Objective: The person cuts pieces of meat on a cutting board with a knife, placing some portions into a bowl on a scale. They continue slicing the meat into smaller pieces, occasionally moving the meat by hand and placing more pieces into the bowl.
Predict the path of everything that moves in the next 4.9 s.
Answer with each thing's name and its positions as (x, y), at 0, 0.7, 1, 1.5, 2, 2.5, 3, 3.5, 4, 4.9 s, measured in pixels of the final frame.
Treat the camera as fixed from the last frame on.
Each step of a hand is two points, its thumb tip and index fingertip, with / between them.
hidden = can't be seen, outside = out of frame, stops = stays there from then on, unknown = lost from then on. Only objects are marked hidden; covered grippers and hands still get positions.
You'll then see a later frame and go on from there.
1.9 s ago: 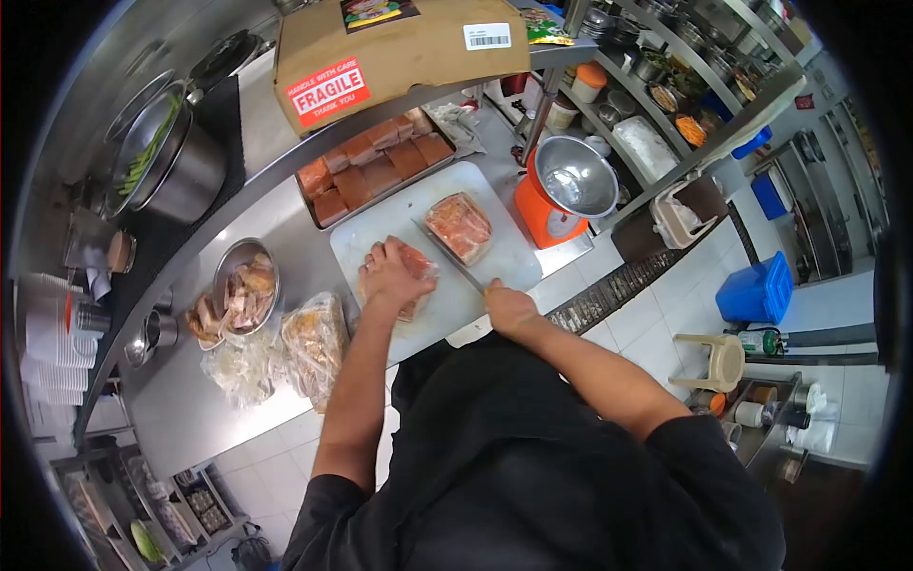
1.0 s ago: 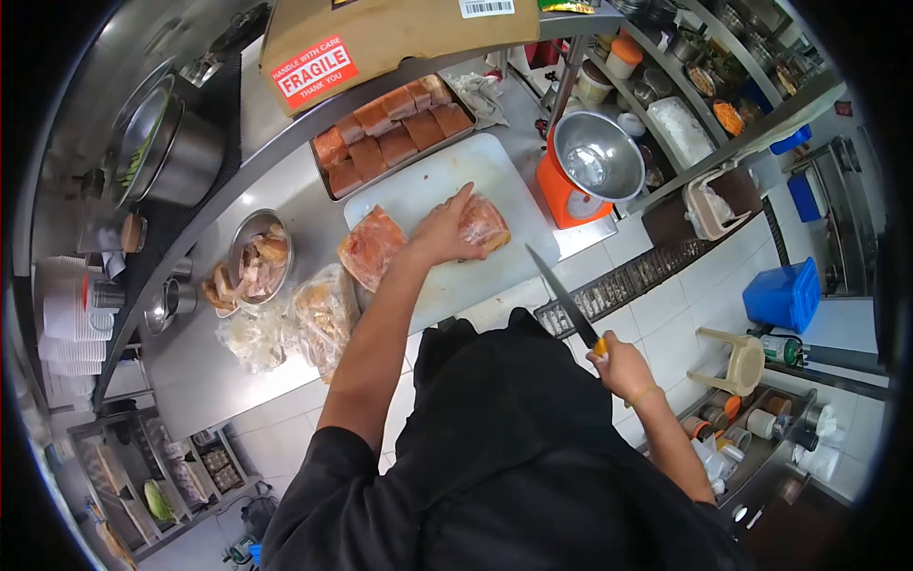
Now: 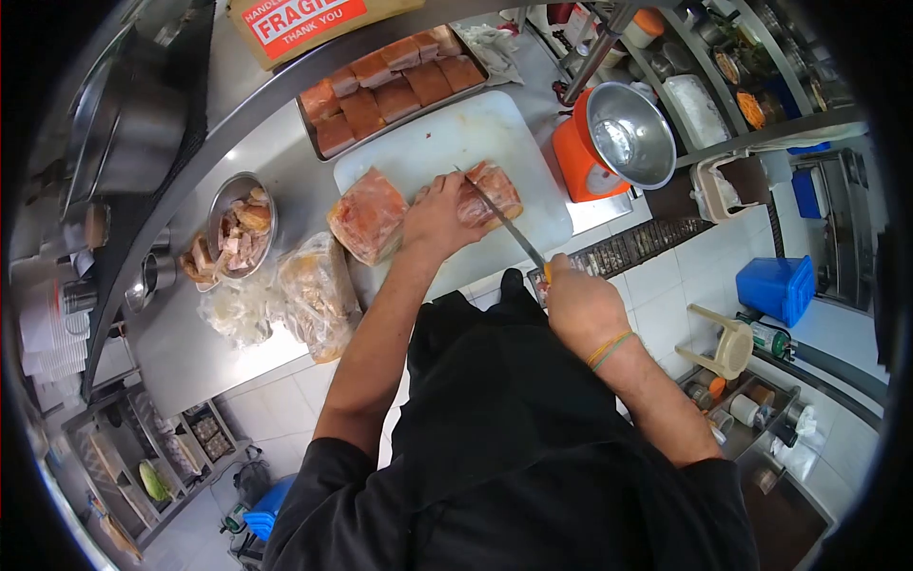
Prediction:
knife with yellow handle: (514, 231) (490, 207) (476, 196) (463, 186) (504, 236) (510, 229) (514, 220) (531, 215) (553, 241) (514, 239)
pork belly block: (486, 197) (489, 196) (490, 198) (487, 198) (486, 196) (481, 190) (477, 172) stops
clear plastic wrap piece: hidden hidden hidden hidden hidden (471, 223) (454, 246) (476, 245) hidden hidden
left hand: (480, 232)/(460, 180) (474, 230)/(458, 176) (473, 231)/(457, 180) (473, 232)/(456, 180) (482, 235)/(461, 173) (482, 235)/(462, 196) (469, 267)/(460, 262) (473, 228)/(487, 182) (479, 225)/(436, 197) (479, 210)/(468, 197)
right hand: (547, 285)/(561, 281) (526, 250)/(538, 240) (506, 250)/(521, 243) (499, 235)/(509, 230) (534, 279)/(544, 270) (542, 270)/(552, 254) (552, 249)/(560, 238) (564, 240)/(571, 228) (591, 286)/(600, 274) (549, 283)/(549, 275)

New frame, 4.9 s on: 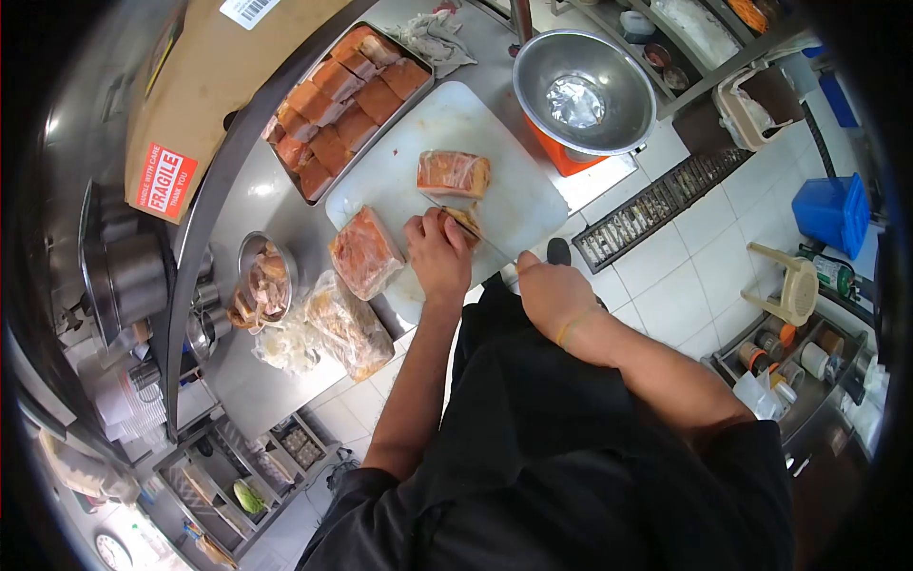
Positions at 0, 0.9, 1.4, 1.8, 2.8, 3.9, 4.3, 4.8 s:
knife with yellow handle: (488, 244) (454, 224) (459, 229) (506, 233) (504, 215) (506, 210) (507, 209) (493, 237)
cut pork belly portion: (454, 226) (425, 216) (427, 215) (417, 214) (467, 152) (586, 86) (591, 81) (445, 257)
left hand: (450, 221)/(438, 210) (423, 211)/(408, 204) (426, 208)/(411, 203) (436, 215)/(391, 206) (484, 170)/(449, 101) (600, 124)/(586, 44) (612, 120)/(594, 51) (463, 276)/(430, 248)
right hand: (534, 283)/(535, 273) (497, 247)/(501, 239) (500, 254)/(502, 246) (555, 267)/(562, 249) (553, 233)/(557, 217) (540, 232)/(542, 216) (543, 234)/(546, 214) (542, 275)/(547, 257)

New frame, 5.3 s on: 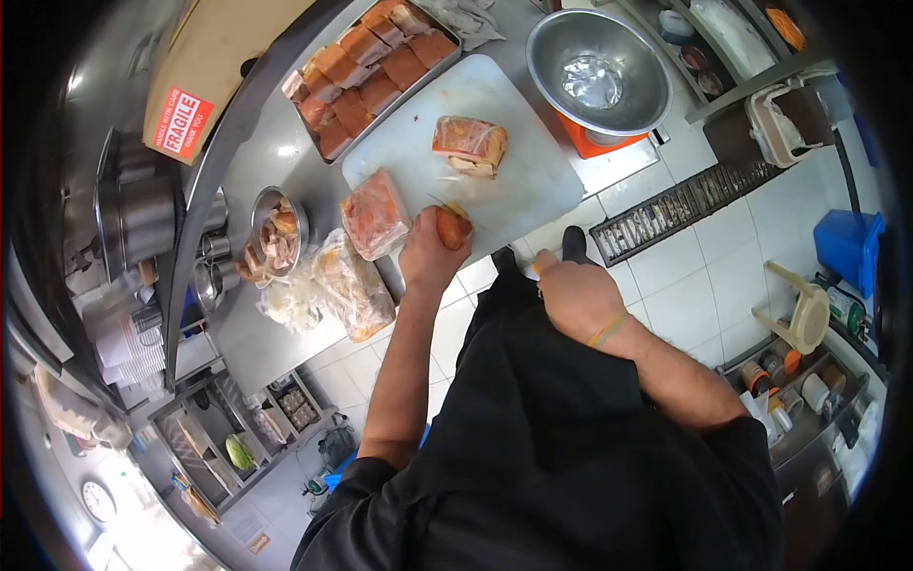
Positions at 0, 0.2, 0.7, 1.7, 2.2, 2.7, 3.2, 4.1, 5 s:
knife with yellow handle: (494, 241) (483, 234) (475, 208) (484, 189) (488, 211) (512, 217) (517, 172) (524, 167) (493, 175)
pork belly block: (469, 143) (469, 143) (469, 143) (469, 143) (469, 143) (480, 139) (437, 172) (412, 182) (412, 182)
clear plastic wrap piece: (468, 187) (468, 187) (468, 187) (468, 187) (468, 187) (468, 187) (468, 187) (435, 146) (247, 321)
left hand: (467, 241)/(438, 214) (466, 243)/(438, 213) (460, 245)/(424, 213) (313, 85)/(304, 89) (309, 100)/(290, 102) (456, 159)/(475, 117) (415, 194)/(424, 152) (430, 127)/(432, 138) (269, 309)/(270, 317)
right hand: (551, 283)/(554, 277) (531, 269)/(533, 265) (524, 237)/(525, 221) (531, 227)/(546, 208) (544, 247)/(551, 235) (557, 261)/(569, 246) (552, 213)/(565, 197) (561, 199)/(571, 188) (542, 226)/(555, 215)

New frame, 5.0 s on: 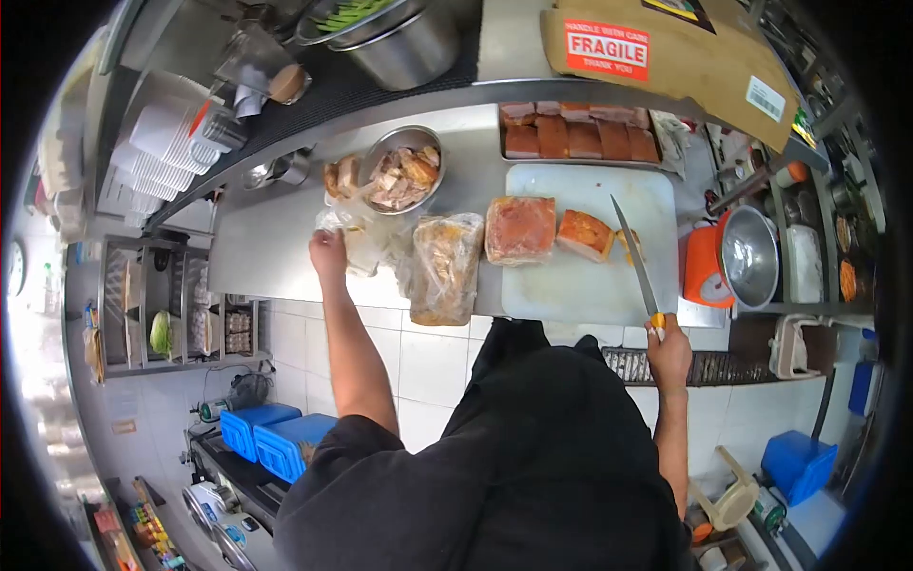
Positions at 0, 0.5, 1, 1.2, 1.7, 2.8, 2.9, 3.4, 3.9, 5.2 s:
knife with yellow handle: (639, 271) (647, 272) (661, 302) (655, 306) (655, 344) (648, 278) (620, 253) (665, 311) (661, 315) (656, 291)
yellowish meat trimmings: (628, 243) (628, 243) (647, 266) (646, 264) (638, 261) (622, 205) (560, 158) hidden hidden hidden
left hand: (341, 231)/(334, 238) (476, 197)/(445, 176) (645, 270)/(647, 259) (647, 263)/(653, 249) (625, 256)/(653, 246) (605, 202)/(615, 188) (548, 167)/(549, 147) (552, 175)/(550, 158) (634, 233)/(639, 229) (588, 255)/(601, 221)
right hand: (650, 328)/(661, 326) (657, 332)/(674, 324) (663, 352)/(676, 345) (659, 362)/(673, 353) (650, 394)/(647, 400) (657, 327)/(665, 325) (643, 310)/(655, 304) (655, 351)/(653, 359) (651, 359)/(650, 367) (654, 331)/(660, 336)

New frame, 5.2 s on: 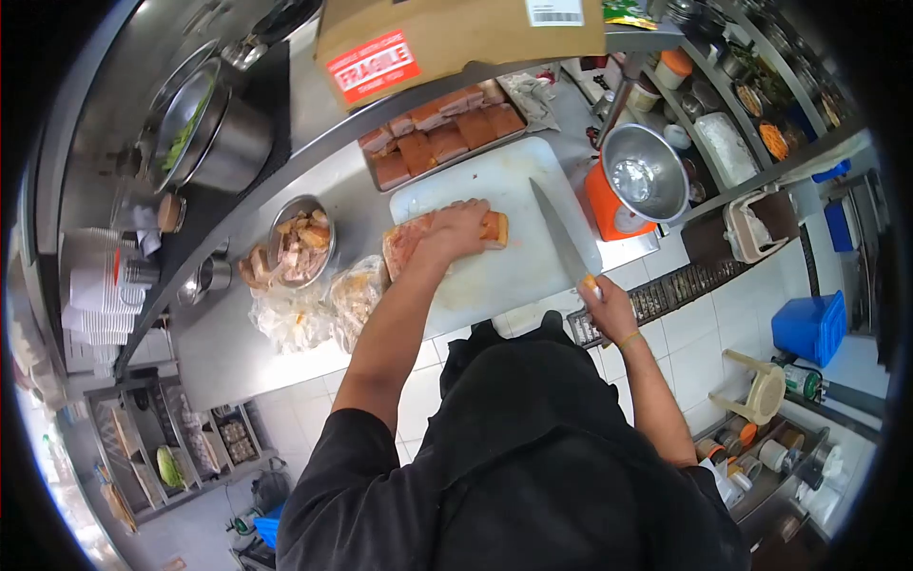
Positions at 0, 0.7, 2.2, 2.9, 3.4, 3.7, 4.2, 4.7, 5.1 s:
knife with yellow handle: (566, 248) (547, 282) (523, 251) (509, 240) (563, 244) (566, 249) (562, 250) (555, 249) (564, 254)
pork belly block: (482, 230) (492, 251) (501, 251) (500, 250) (525, 234) (514, 246) (519, 236) (662, 152) (652, 178)
left hand: (485, 247)/(486, 210) (500, 279)/(471, 226) (517, 274)/(485, 221) (518, 276)/(485, 220) (550, 241)/(506, 210) (511, 229)/(483, 242) (525, 255)/(510, 223) (670, 180)/(647, 133) (642, 193)/(646, 156)
right hand: (580, 287)/(591, 288) (574, 321)/(587, 316) (561, 296)/(563, 291) (544, 277)/(546, 270) (586, 288)/(594, 281) (588, 297)/(597, 289) (580, 301)/(590, 293) (574, 295)/(581, 285) (576, 301)/(580, 289)

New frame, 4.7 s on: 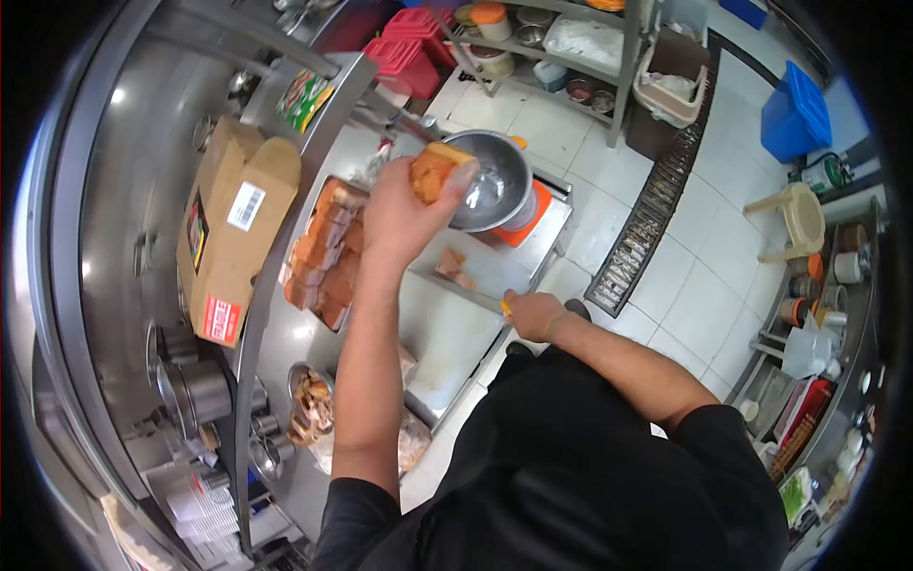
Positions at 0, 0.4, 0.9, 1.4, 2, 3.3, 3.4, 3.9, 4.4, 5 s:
knife with yellow handle: (468, 294) (478, 293) (479, 294) (482, 297) (468, 328) (486, 268) (488, 268) (474, 324) (327, 393) (451, 283)
pork belly block: (437, 173) (484, 175) (488, 176) (422, 268) (442, 319) (426, 341) stops
pink meat trimmings: (454, 266) (454, 266) (454, 266) (454, 266) (454, 266) (454, 266) (451, 266) (441, 285) (290, 404) hidden
left hand: (461, 189)/(418, 167) (486, 196)/(461, 165) (497, 201)/(465, 151) (439, 281)/(398, 258) (457, 325)/(425, 310) (460, 304)/(415, 275) (469, 275)/(428, 256) (444, 291)/(425, 275) (259, 398)/(250, 399) (394, 353)/(365, 339)
right hand: (510, 319)/(514, 304) (516, 322)/(517, 307) (518, 321)/(517, 306) (517, 322)/(521, 311) (522, 348)/(524, 340) (510, 300)/(524, 283) (512, 304)/(529, 291) (492, 352)/(508, 345) (363, 411)/(372, 390) (483, 316)/(494, 297)

